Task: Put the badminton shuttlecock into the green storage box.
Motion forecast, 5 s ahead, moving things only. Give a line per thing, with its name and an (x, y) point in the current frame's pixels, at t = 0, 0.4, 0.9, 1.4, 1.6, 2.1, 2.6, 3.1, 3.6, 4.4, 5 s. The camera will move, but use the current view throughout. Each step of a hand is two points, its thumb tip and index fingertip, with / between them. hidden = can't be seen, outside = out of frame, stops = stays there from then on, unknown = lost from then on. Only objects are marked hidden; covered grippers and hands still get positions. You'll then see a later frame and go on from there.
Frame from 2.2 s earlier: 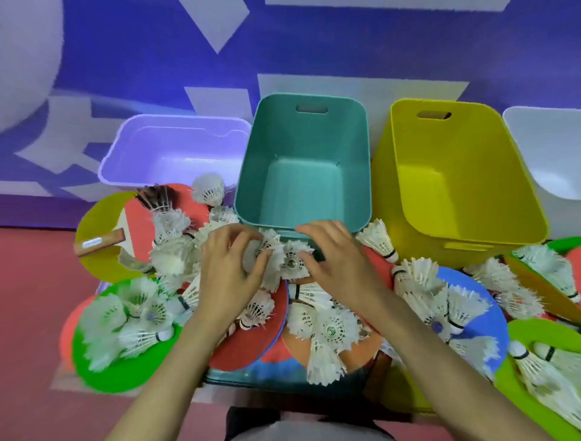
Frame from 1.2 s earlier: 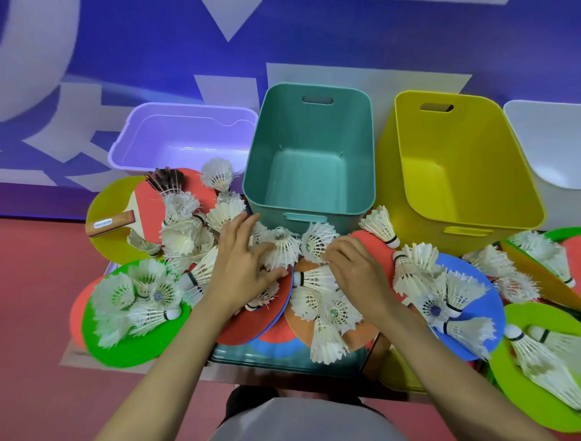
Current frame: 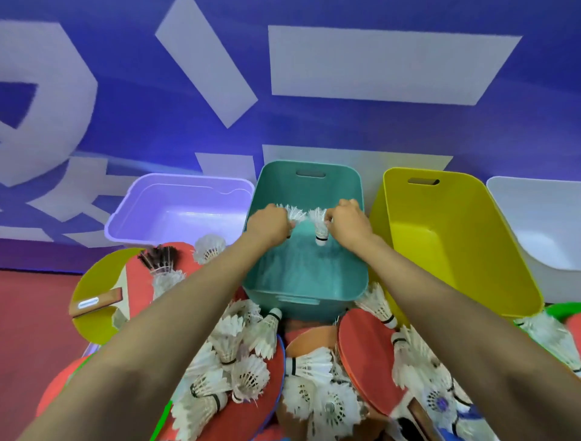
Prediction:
white feather shuttlecock: (293, 216) (288, 217) (297, 240) stops
white feather shuttlecock: hidden hidden hidden (240, 318) (240, 318) (244, 312) (258, 251) (288, 237) (293, 240) (275, 248) (275, 248)
white feather shuttlecock: (264, 334) (264, 334) (264, 334) (264, 334) (261, 336) (268, 335) (321, 292) (324, 246) (315, 250) (303, 263) (303, 263)
left hand: (291, 219)/(279, 218) (275, 226)/(272, 203) (265, 245)/(266, 233) (227, 332)/(223, 321) (230, 351)/(221, 344) (241, 331)/(238, 329) (256, 273)/(256, 268) (271, 230)/(277, 230) (284, 239)/(287, 233) (228, 299)/(234, 286) (245, 389)/(245, 381)
right hand: (332, 219)/(328, 217) (327, 217)/(321, 206) (307, 237)/(307, 216) (267, 333)/(262, 313) (262, 341)/(266, 322) (275, 335)/(271, 320) (336, 282)/(332, 277) (341, 229)/(328, 226) (325, 222)/(318, 219) (284, 295)/(278, 279) (268, 337)/(242, 322)

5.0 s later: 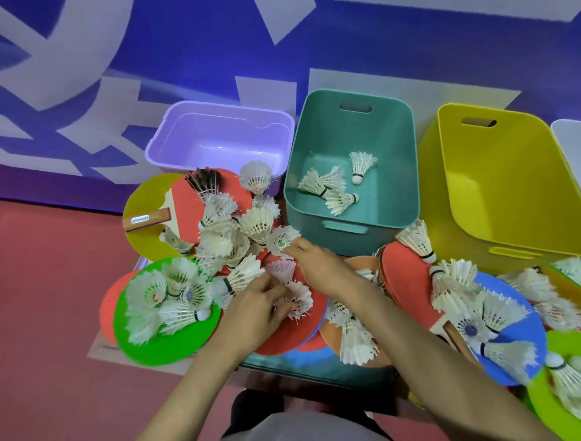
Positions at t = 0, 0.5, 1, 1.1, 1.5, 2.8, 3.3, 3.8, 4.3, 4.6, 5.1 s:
white feather shuttlecock: (297, 299) (297, 301) (294, 286) (294, 283) (290, 256) (311, 214) (302, 215) (334, 164) (317, 135) (315, 143) (315, 154)
white feather shuttlecock: (283, 240) (290, 242) (313, 249) (316, 247) (334, 252) (354, 176) (344, 188) (367, 168) (355, 144) (341, 147) (338, 155)
translucent white plastic shuttlecock: (281, 271) (281, 271) (279, 267) (278, 260) hidden (302, 246) (330, 256) (284, 299) stops
white feather shuttlecock: (257, 223) (257, 223) (287, 243) (289, 240) stops
left hand: (294, 302)/(292, 298) (283, 300)/(293, 299) (289, 296)/(284, 293) (288, 289)/(281, 287) (284, 262)/(282, 268) (297, 197)/(294, 204) (285, 201)/(284, 213) (314, 157)/(322, 151) (321, 150)/(328, 136) (327, 154)/(330, 140) (331, 159)/(332, 147)
right hand: (310, 263)/(284, 249) (315, 260)/(301, 249) (328, 265)/(323, 263) (336, 269)/(328, 265) (356, 263)/(348, 264) (369, 176)/(370, 176) (359, 188)/(360, 188) (378, 175)/(375, 172) (370, 157)/(362, 154) (357, 154)/(348, 146) (366, 165)/(359, 153)

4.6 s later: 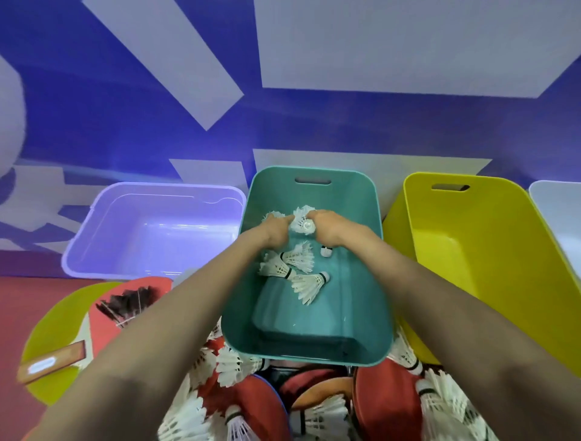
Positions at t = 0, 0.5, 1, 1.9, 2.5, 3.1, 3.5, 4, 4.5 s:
white feather shuttlecock: (273, 218) (274, 232) stops
translucent white plastic shuttlecock: (240, 427) (240, 427) (240, 427) (240, 433) (264, 351) (292, 290) (293, 286) (294, 327) (294, 327)
white feather shuttlecock: (240, 365) (240, 365) (240, 365) (243, 369) (330, 298) (327, 247) (320, 245) (315, 251) (315, 251)
left hand: (285, 237)/(288, 216) (283, 259)/(286, 241) (195, 414)/(208, 389) outside/(217, 437) (235, 363)/(251, 353) (262, 290)/(266, 290) (271, 283)/(276, 284) (290, 291)/(293, 272) (304, 418)/(309, 397)
right hand: (321, 231)/(310, 219) (328, 255)/(320, 238) (285, 401)/(272, 373) (253, 400)/(254, 395) (344, 347)/(339, 342) (343, 266)/(336, 255) (335, 251)/(329, 246) (330, 276)/(326, 256) (372, 386)/(359, 352)

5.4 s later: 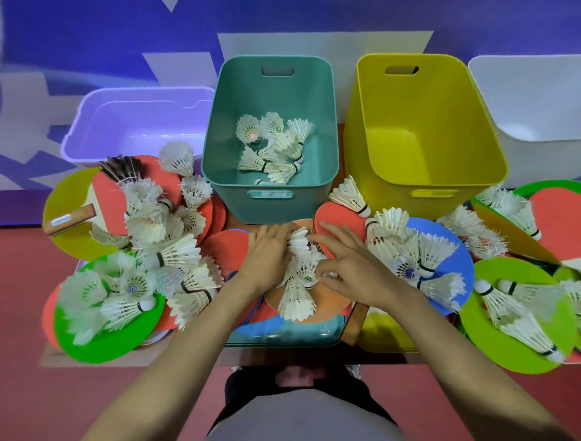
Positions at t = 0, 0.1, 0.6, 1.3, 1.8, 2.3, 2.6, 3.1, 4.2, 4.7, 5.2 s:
white feather shuttlecock: (298, 242) (293, 236) (271, 215) (243, 155) (259, 149) (255, 152) (250, 149) hidden hidden hidden hidden
white feather shuttlecock: (307, 269) (304, 264) (300, 249) (307, 153) (299, 163) (298, 168) (295, 166) (295, 166) (295, 166) (295, 166) hidden
white feather shuttlecock: (142, 195) (142, 195) (142, 195) (142, 195) (142, 195) (142, 195) (142, 195) hidden (133, 167) (197, 103) (263, 152)
white plastic shuttlecock: (177, 158) (177, 158) (177, 158) (177, 158) (177, 158) (177, 158) (177, 158) (177, 158) (176, 130) (267, 96) (298, 163)
left hand: (288, 250)/(297, 224) (285, 249)/(293, 223) (276, 230)/(261, 206) (255, 170)/(231, 157) (242, 153)/(243, 152) (245, 165)/(248, 153) (250, 152)/(248, 134) (149, 191)/(152, 177) (140, 173)/(117, 165) (202, 110)/(180, 102) (262, 159)/(262, 142)
right hand: (319, 277)/(320, 280) (317, 272)/(320, 275) (322, 249)/(318, 250) (331, 153)/(329, 151) (302, 142)/(298, 151) (307, 148)/(295, 147) (286, 148)/(283, 134) (205, 151)/(197, 133) (194, 149)/(192, 147) (275, 114)/(279, 115) (307, 156)/(305, 161)

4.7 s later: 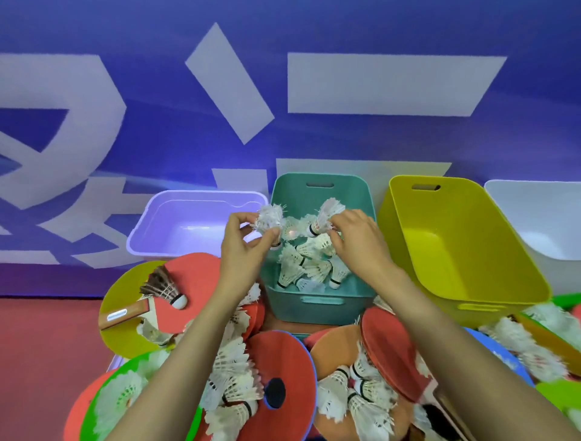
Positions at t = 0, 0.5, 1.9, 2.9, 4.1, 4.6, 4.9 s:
white feather shuttlecock: (270, 221) (308, 252) hidden hidden hidden hidden hidden
white plastic shuttlecock: (326, 216) (343, 266) (332, 274) (332, 274) hidden hidden hidden
black feather shuttlecock: (163, 286) hidden hidden (185, 352) (309, 212) (312, 215) (314, 220)
white feather shuttlecock: (208, 328) (208, 328) (208, 328) (218, 323) (342, 205) (328, 205) (330, 211)
left hand: (275, 229)/(258, 222) (309, 261)/(308, 244) (202, 343)/(203, 329) (166, 354)/(175, 340) (288, 208)/(300, 197) (296, 215)/(302, 218) (299, 222)/(303, 225)
right hand: (332, 229)/(334, 230) (351, 260)/(349, 265) (253, 340)/(241, 315) (231, 307)/(219, 299) (366, 206)/(352, 191) (344, 204)/(335, 186) (344, 211)/(340, 204)

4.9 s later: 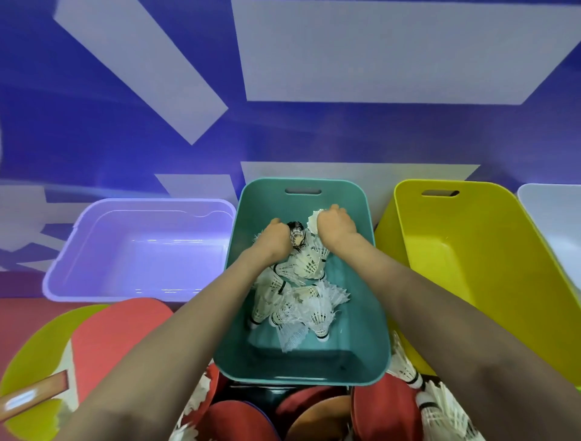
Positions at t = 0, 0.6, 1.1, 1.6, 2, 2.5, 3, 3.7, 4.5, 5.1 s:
white feather shuttlecock: (316, 222) (325, 232) (331, 230) stops
white feather shuttlecock: outside outside outside outside outside outside (232, 390) (282, 260) (283, 273) (283, 273)
white feather shuttlecock: outside outside outside outside outside (242, 431) (305, 332) (324, 245) (324, 262) (324, 262)
left hand: (276, 241)/(281, 243) (289, 256)/(291, 234) (206, 401)/(216, 378) outside outside outside (218, 396)/(204, 409) (273, 258)/(270, 258) (282, 280)/(286, 254) (309, 423)/(308, 399)
right hand: (334, 226)/(329, 214) (330, 246)/(328, 226) (271, 405)/(261, 362) outside outside/(216, 425) outside/(235, 433) (330, 371)/(312, 355) (352, 259)/(335, 250) (335, 268)/(322, 249) (355, 392)/(345, 362)

